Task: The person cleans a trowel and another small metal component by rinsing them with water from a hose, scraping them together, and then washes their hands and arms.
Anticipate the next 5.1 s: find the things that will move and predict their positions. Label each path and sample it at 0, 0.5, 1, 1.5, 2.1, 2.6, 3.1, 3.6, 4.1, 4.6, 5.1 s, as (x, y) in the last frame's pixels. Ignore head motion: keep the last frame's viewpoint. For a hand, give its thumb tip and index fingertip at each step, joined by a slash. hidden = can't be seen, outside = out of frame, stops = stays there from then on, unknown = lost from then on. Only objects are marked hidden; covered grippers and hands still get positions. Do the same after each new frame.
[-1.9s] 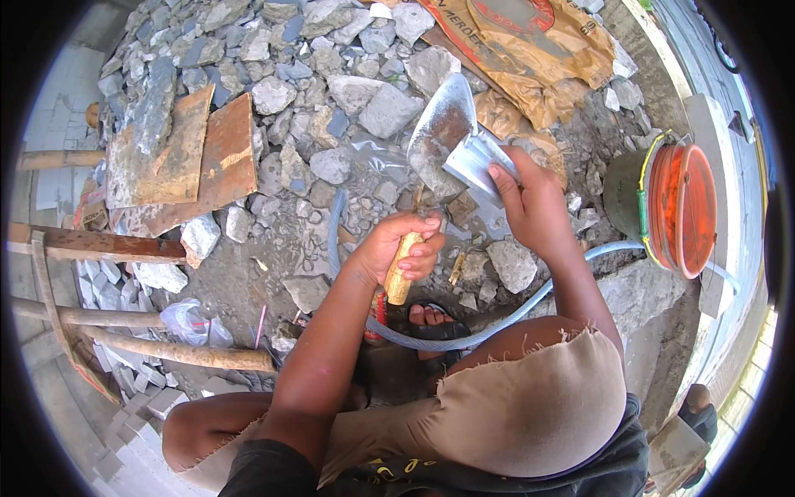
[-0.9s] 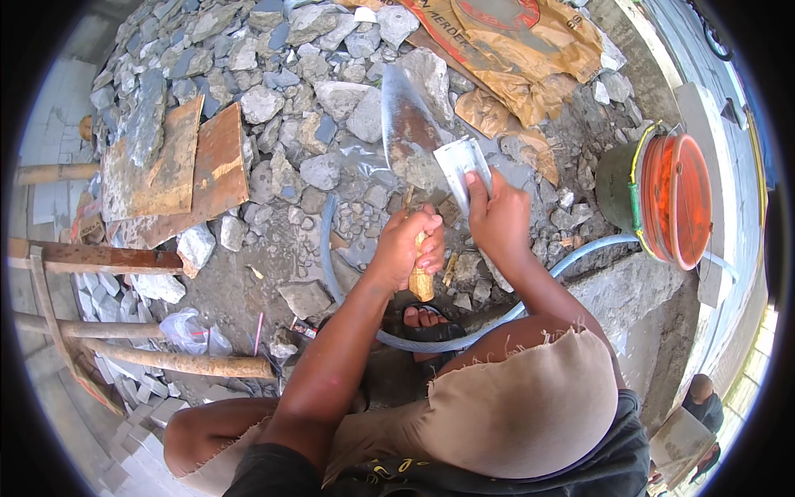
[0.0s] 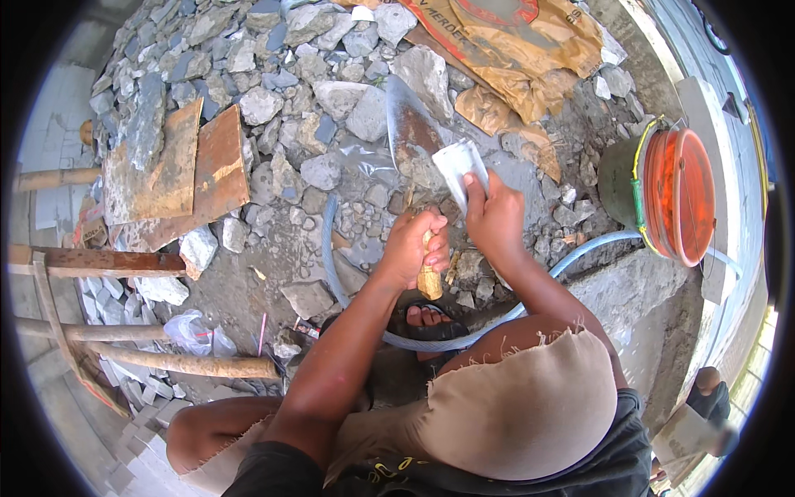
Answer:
trowel with wooden handle: (419, 169) (410, 173) (418, 177) (426, 180) (430, 179) (435, 176) (439, 178) stops
small silver metal channel piece: (462, 174) (456, 170) (458, 184) (448, 172) (475, 152) (482, 148) (486, 155) (488, 156) (483, 170) (486, 159) (487, 164)
left hand: (437, 216)/(431, 229) (427, 217)/(425, 226) (429, 227)/(424, 236) (438, 232)/(435, 237) (443, 231)/(436, 240) (447, 231)/(439, 241) (449, 232)/(438, 243) (451, 232)/(435, 245) (453, 239)/(438, 248) (454, 251)/(438, 244) (450, 255)/(435, 246)
right hand: (468, 180)/(471, 192) (466, 181)/(467, 186) (476, 187)/(470, 176) (464, 173)/(471, 170) (461, 174)/(464, 156) (473, 171)/(480, 142) (462, 172)/(461, 168) (464, 176)/(463, 178) (463, 188)/(462, 188) (464, 176)/(459, 183) (464, 185)/(462, 194)

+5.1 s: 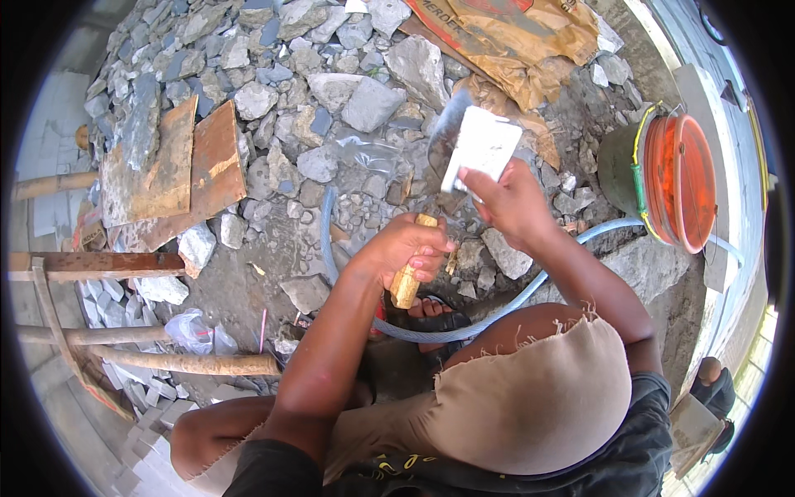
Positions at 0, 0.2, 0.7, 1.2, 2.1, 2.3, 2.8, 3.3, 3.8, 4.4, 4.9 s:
trowel with wooden handle: (441, 168) (435, 168) (438, 171) (459, 149) (462, 150) (465, 150) (475, 144) (468, 144) (475, 140) (482, 141) (468, 148)
small silver metal channel piece: (484, 150) (476, 147) (521, 138) (519, 175) (523, 170) (514, 168) (499, 191) (501, 178) (495, 188) (500, 194) (505, 188)
left hand: (449, 243)/(433, 235) (449, 241)/(431, 233) (442, 235)/(427, 226) (434, 208)/(415, 191) (451, 217)/(430, 200) (453, 219)/(431, 201) (462, 231)/(445, 202) (464, 241)/(452, 211) stops
right hand: (461, 172)/(460, 181) (457, 182)/(455, 193) (490, 157)/(486, 167) (497, 169)/(497, 181) (488, 174)/(481, 183) (495, 163)/(487, 185) (475, 184)/(474, 204) (485, 174)/(479, 200) (478, 177)/(472, 202) (474, 189)/(476, 206) (486, 178)/(481, 207)

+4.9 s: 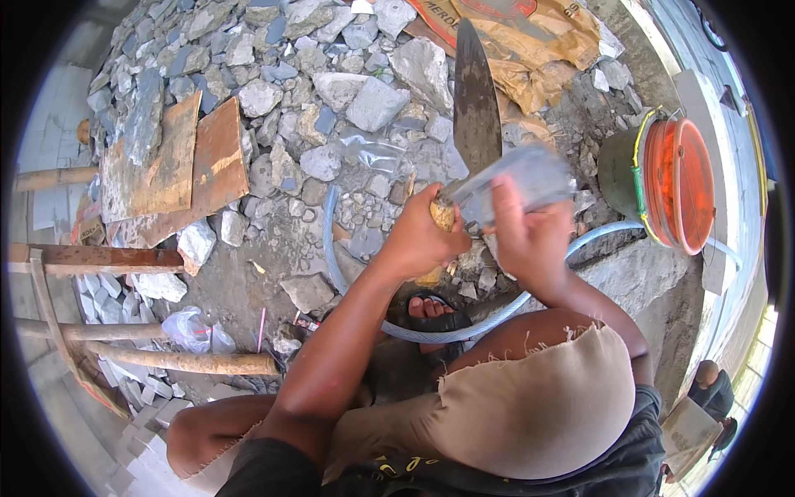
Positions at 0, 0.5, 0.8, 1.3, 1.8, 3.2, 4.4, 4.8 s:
trowel with wooden handle: (477, 147) (480, 138) (478, 146) (495, 145) (507, 150) (505, 138) (508, 148) (508, 149)
small silver metal channel piece: (515, 185) (498, 188) (565, 165) (530, 179) (516, 188) (535, 174) (502, 200) (499, 206)
left hand: (472, 238)/(463, 210) (470, 236)/(460, 205) (468, 236)/(454, 204) (479, 223)/(473, 205) (478, 239)/(474, 215) (465, 236)/(463, 217) stops
right hand: (497, 175)/(491, 204) (490, 182)/(485, 202) (549, 153)/(538, 168) (535, 169)/(553, 141) (537, 170)/(528, 152) (560, 166)/(542, 152) (544, 176)/(523, 169) (539, 188)/(516, 178)

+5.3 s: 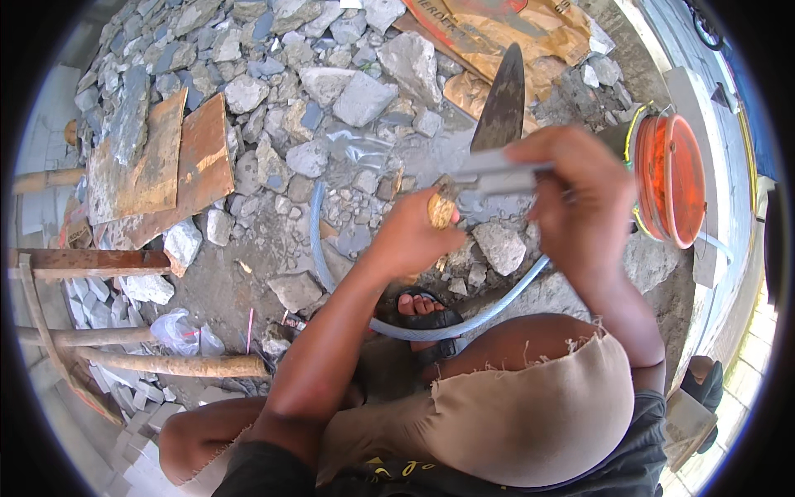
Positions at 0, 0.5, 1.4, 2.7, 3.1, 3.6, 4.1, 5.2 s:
trowel with wooden handle: (494, 139) (503, 132) (508, 143) (498, 156) (489, 160) (495, 170) (488, 173) (419, 179)
small silver metal channel piece: (502, 175) (496, 178) (489, 198) (490, 196) (478, 197) (495, 200) (531, 177) (507, 179)
left hand: (460, 235)/(454, 219) (461, 235)/(456, 220) (452, 220)/(442, 198) (441, 213)/(430, 190) (445, 213)/(432, 189) (450, 208)/(438, 188) (439, 218)/(426, 203) (427, 190)/(428, 193)
right hand: (539, 172)/(517, 161) (528, 175)/(502, 164) (534, 179)/(510, 171) (535, 180)/(508, 171) (508, 180)/(484, 176) (529, 195)/(505, 184) (541, 188)/(518, 172) (527, 174)/(515, 160)

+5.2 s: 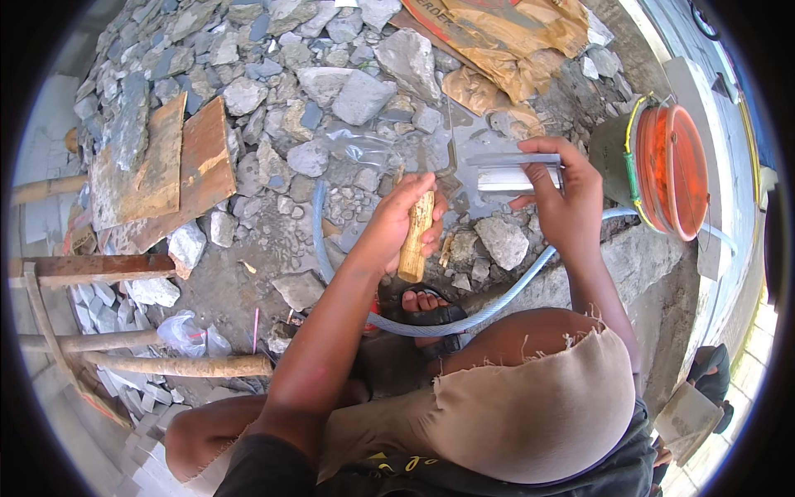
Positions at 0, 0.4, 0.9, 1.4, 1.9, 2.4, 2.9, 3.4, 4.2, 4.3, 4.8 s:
trowel with wooden handle: (422, 174) (305, 159) (308, 164) (312, 162) (311, 163) (291, 160) (287, 158) (258, 142) (261, 134) (274, 133) (370, 134)
small silver metal channel piece: (513, 173) (422, 213) (417, 227) stops
light blue water hose: (447, 329) (447, 329) (388, 327) (374, 319) (404, 324) (407, 314) (404, 309) (384, 334) (385, 341) (384, 349) (413, 381)
left hand: (431, 185)/(432, 188) (308, 174)/(315, 185) (306, 182)/(308, 192) (308, 179)/(321, 184) (308, 177)/(313, 179) (291, 167)/(303, 169) (275, 160)/(284, 166) (239, 148)/(254, 142) (287, 127)/(282, 131) (299, 132)/(296, 141) (407, 146)/(386, 145)
right hand: (532, 167)/(521, 154) (401, 286)/(412, 236) (406, 332)/(395, 315) (437, 316)/(417, 310) (460, 327)/(433, 315) (476, 317)/(438, 305) (472, 314)/(436, 303) (453, 341)/(424, 328) (451, 339)/(424, 326) (442, 348)/(423, 331) (424, 120)/(412, 134)

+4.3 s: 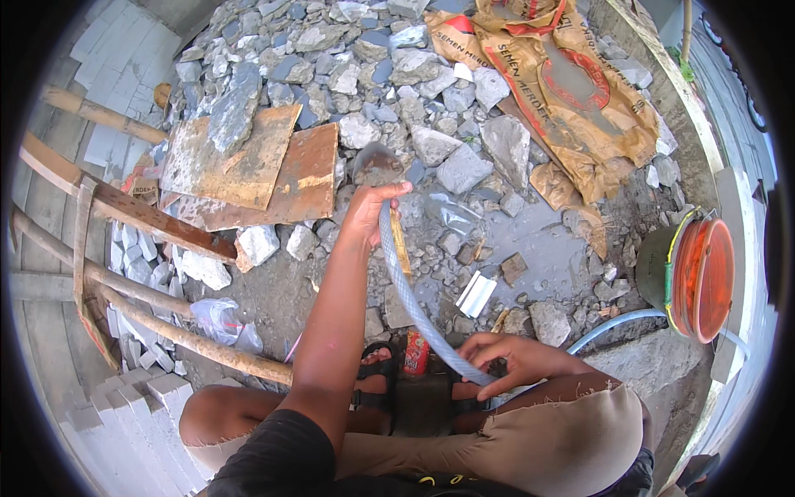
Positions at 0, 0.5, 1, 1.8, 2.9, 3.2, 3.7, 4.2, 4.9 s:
trowel with wooden handle: (381, 181) (466, 210) (483, 226) (489, 226) (493, 230) (519, 226) (547, 213) (662, 208) hidden
light blue water hose: (472, 373) (453, 405) (446, 406) (445, 408) (449, 408) (449, 408) (438, 406) (426, 399) (465, 402)
left hand: (405, 188)/(398, 194) (493, 227)/(476, 222) (511, 241)/(505, 243) (504, 257)/(502, 261) (503, 250)/(511, 245) (509, 259)/(511, 242) (522, 272)/(510, 250) (489, 258)/(486, 271) (464, 219)/(463, 224)
right hand: (481, 397)/(468, 381) (509, 208)/(496, 217) (522, 201)/(502, 213) (497, 238)/(506, 205) (507, 257)/(492, 248) (525, 247)/(499, 263) (542, 222)/(517, 229) (633, 258)/(651, 246) (702, 300)/(703, 303)

